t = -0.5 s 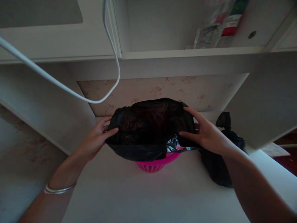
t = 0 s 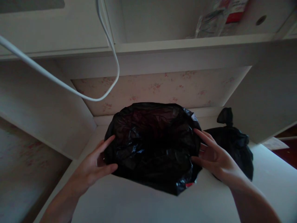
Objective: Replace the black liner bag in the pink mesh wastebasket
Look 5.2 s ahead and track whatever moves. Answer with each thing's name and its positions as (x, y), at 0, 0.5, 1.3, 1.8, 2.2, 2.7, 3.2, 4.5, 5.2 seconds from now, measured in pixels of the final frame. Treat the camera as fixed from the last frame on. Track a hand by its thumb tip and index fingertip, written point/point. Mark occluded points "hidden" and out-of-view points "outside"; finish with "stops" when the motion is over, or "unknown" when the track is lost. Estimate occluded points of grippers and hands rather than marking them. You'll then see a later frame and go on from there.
black plastic liner bag: (153, 147) (150, 144) (154, 144) (155, 146) (155, 134) (154, 150) (149, 153) (139, 160) (137, 155)
pink mesh wastebasket: (154, 168) (154, 168) hidden hidden (156, 143) (154, 154) (148, 160) (139, 163) (141, 166)
left hand: (115, 162)/(114, 137) (115, 149)/(116, 142) (126, 116)/(127, 119) (126, 123)/(125, 125) (141, 185)/(151, 151) unknown
right hand: (192, 155)/(194, 130) (187, 141)/(187, 125) (172, 114)/(168, 120) (179, 118)/(177, 119) (156, 179)/(149, 146) (170, 179)/(171, 180) (156, 209)/(158, 205) (166, 189)/(151, 173) outside/(139, 177)

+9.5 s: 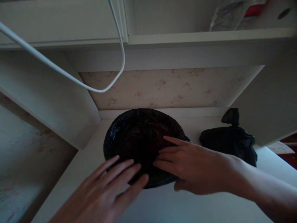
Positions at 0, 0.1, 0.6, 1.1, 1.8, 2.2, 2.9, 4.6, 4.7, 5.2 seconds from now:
black plastic liner bag: (143, 146) (142, 143) (146, 147) (146, 144) (150, 144) (163, 145) (154, 155) (152, 160) (151, 159) (154, 157)
pink mesh wastebasket: (144, 150) (144, 148) (146, 150) (147, 148) (150, 147) (163, 151) (154, 160) (152, 163) (151, 162) (154, 159)
left hand: (120, 185)/(144, 171) (150, 194)/(161, 178) (136, 174)/(132, 169) (146, 169)/(148, 167) (121, 162)/(128, 171) (140, 186)/(158, 175) (150, 214)/(136, 179) (116, 171)/(129, 177) (125, 181)/(141, 171) (136, 176)/(136, 190)
right hand: (173, 190)/(155, 169) (163, 173)/(159, 169) (173, 181)/(163, 158) (172, 181)/(171, 162) (171, 180)/(172, 169) (181, 215)/(159, 175) (186, 207)/(158, 181) (193, 172)/(183, 173) (189, 174)/(183, 174) (182, 182)/(185, 185)

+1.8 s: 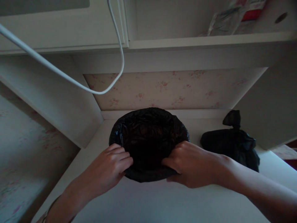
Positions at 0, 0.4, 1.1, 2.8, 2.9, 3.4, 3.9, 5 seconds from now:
black plastic liner bag: (148, 144) (161, 145) (152, 155) (150, 160) (149, 159) (152, 157) (147, 151) (151, 158)
pink mesh wastebasket: (148, 147) (161, 151) (152, 160) (150, 162) (149, 161) (152, 159) (148, 154) (152, 160)
left hand: (121, 161)/(127, 170) (137, 183)/(155, 174) (146, 211)/(134, 177) (115, 169)/(127, 175) (124, 179)/(139, 169) (134, 175)/(134, 188) (156, 200)/(158, 184) (135, 186)/(134, 193)
right hand: (169, 180)/(170, 169) (176, 214)/(156, 174) (182, 207)/(155, 181) (190, 173)/(181, 173) (187, 175)/(181, 175) (180, 182)/(182, 186) (173, 175)/(174, 178) (192, 207)/(178, 180)

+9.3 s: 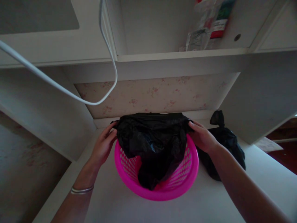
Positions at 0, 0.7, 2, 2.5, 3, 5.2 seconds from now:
black plastic liner bag: (154, 144) (158, 132) hidden (108, 162) (96, 157) (96, 158)
pink mesh wastebasket: (160, 177) (160, 177) (158, 156) (161, 151) stops
left hand: (117, 129)/(116, 123) (121, 120)/(112, 102) unknown
right hand: (186, 122)/(181, 121) (177, 92)/(178, 91) (173, 183)/(179, 183) (200, 165)/(201, 159) (202, 165)/(202, 159) unknown

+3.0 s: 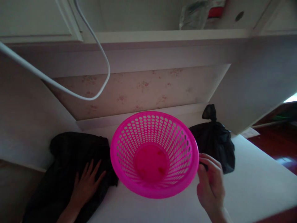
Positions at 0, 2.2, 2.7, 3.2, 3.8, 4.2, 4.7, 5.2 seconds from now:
black plastic liner bag: (72, 173) (57, 189) stops
knotted black trash bag: (215, 144) hidden hidden hidden (154, 151) (152, 151) (151, 147) (149, 147)
left hand: (101, 174)/(99, 163) (124, 186)/(126, 184) (124, 186)/(127, 185) (124, 187)/(127, 186) (114, 189)/(119, 184) (150, 152)/(149, 137) (134, 143)/(136, 144) (113, 152)/(112, 159)

